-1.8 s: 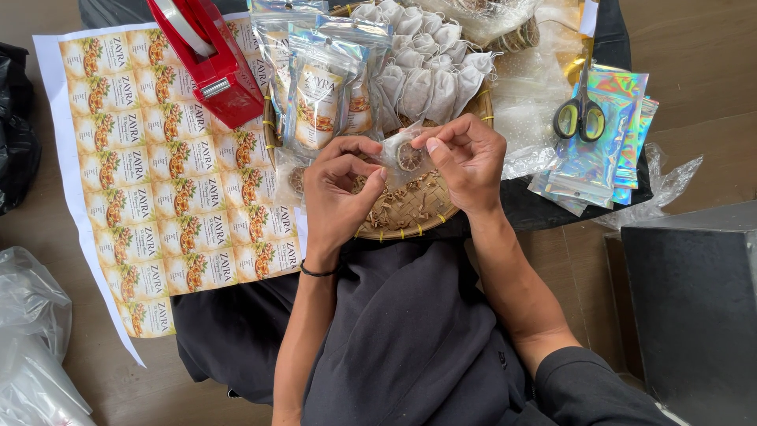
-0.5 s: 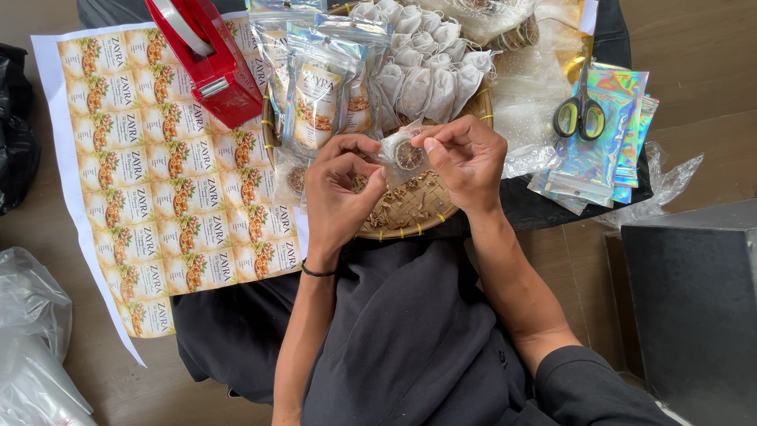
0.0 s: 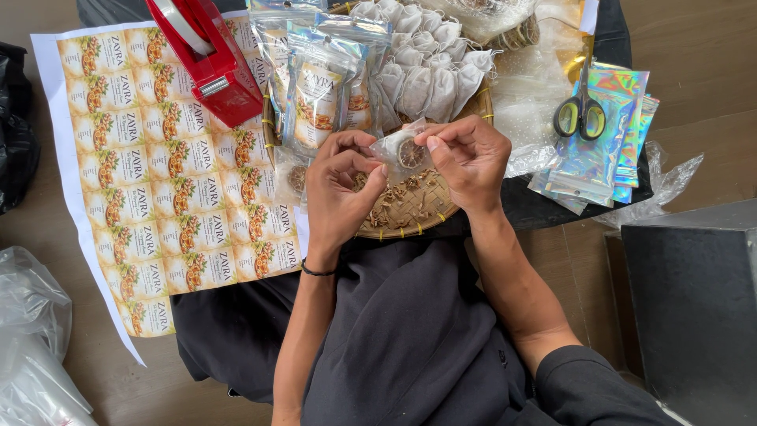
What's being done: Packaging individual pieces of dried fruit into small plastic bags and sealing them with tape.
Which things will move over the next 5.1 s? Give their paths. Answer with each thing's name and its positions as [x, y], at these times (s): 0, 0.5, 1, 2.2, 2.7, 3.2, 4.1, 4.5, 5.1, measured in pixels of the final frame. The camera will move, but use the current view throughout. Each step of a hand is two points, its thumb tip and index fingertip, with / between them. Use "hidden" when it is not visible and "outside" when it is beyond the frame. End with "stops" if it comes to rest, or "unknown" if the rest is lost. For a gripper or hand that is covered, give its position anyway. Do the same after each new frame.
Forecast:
left hand: [384, 167]/[383, 166] [389, 168]/[386, 170] [389, 166]/[383, 166] [391, 162]/[385, 163] [384, 156]/[378, 174] [385, 156]/[380, 176] [382, 158]/[379, 175] [381, 156]/[379, 173] [372, 151]/[369, 168]

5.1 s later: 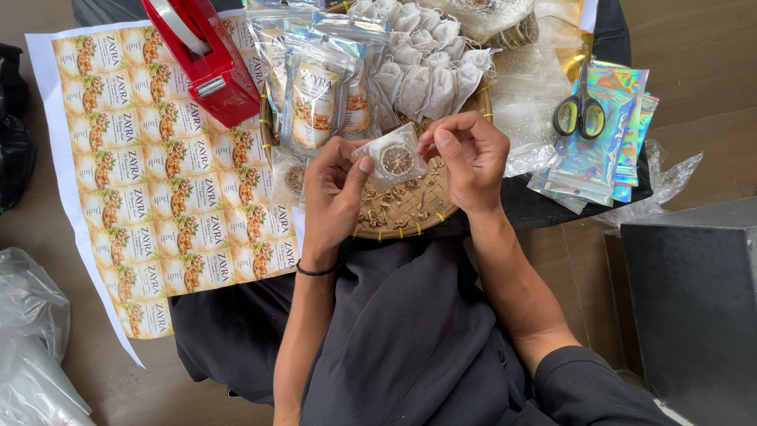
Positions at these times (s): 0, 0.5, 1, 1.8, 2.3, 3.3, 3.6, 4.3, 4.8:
left hand: [371, 151]/[368, 169] [372, 151]/[367, 170] [374, 151]/[368, 169] [385, 162]/[380, 164] [374, 155]/[376, 161] [373, 154]/[372, 163] [373, 155]/[375, 163] [378, 159]/[379, 155] [392, 167]/[377, 150]
right hand: [439, 129]/[437, 137] [422, 141]/[423, 143] [424, 141]/[420, 146] [430, 135]/[428, 151] [422, 141]/[418, 148] [425, 151]/[424, 155] [424, 150]/[422, 154] [422, 145]/[415, 142] [413, 162]/[412, 154]

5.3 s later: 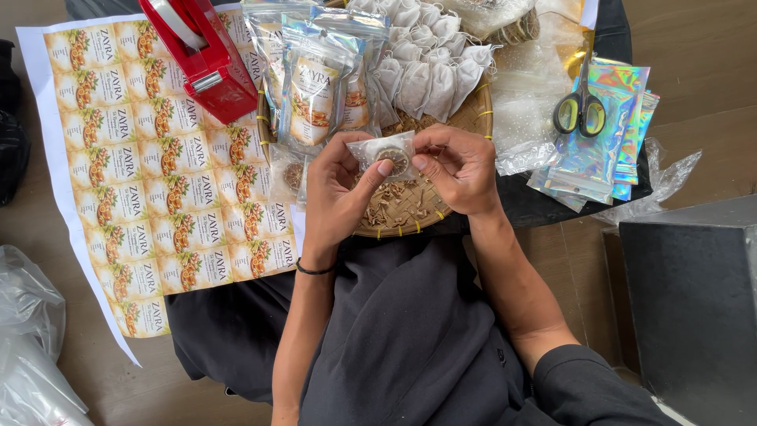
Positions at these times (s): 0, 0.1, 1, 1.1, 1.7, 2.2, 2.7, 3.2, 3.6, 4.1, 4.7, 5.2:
small clear plastic bag with a dried citrus slice: [389, 159] [389, 159] [399, 157] [399, 159] [399, 158] [401, 157] [397, 162] [398, 160] [398, 160] [399, 162] [343, 167] [348, 182]
left hand: [389, 163]/[375, 143] [389, 163]/[380, 141] [378, 156]/[375, 156] [377, 155]/[373, 162] [365, 150]/[370, 171] [385, 160]/[376, 165] [388, 162]/[380, 156] [396, 166]/[386, 162] [392, 165]/[385, 161] [378, 157]/[382, 163] [336, 177]/[331, 194] [331, 189]/[312, 206]
right hand: [412, 155]/[410, 148] [411, 152]/[409, 145] [426, 142]/[421, 150] [424, 143]/[420, 151] [423, 141]/[426, 155] [424, 140]/[426, 151] [417, 148]/[421, 157] [401, 163]/[416, 155] [409, 160]/[415, 155] [422, 146]/[416, 149] [423, 141]/[417, 136] [421, 142]/[415, 139]

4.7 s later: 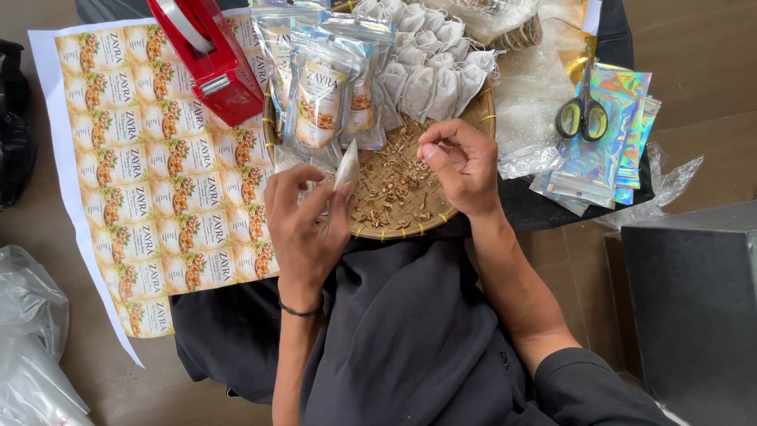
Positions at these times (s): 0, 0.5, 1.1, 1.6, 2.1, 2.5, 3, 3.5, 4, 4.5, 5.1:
small clear plastic bag with a dried citrus slice: [348, 169] [353, 185] [351, 184] [343, 183] [338, 179] [343, 182] stops
left hand: [341, 178]/[336, 196] [336, 191]/[318, 208] [365, 184]/[297, 167] [354, 184]/[304, 170] [343, 179]/[289, 160] [342, 183]/[263, 158] [338, 182]/[268, 161] [282, 145]/[272, 166] [279, 153]/[281, 167] [245, 116]/[265, 175] [350, 201]/[263, 142]

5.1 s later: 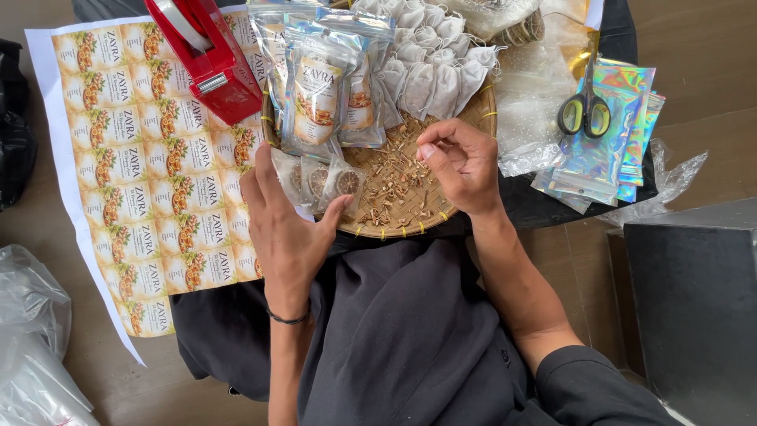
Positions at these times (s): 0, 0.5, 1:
left hand: [349, 199]/[261, 140] [343, 186]/[267, 146] [446, 214]/[427, 211]

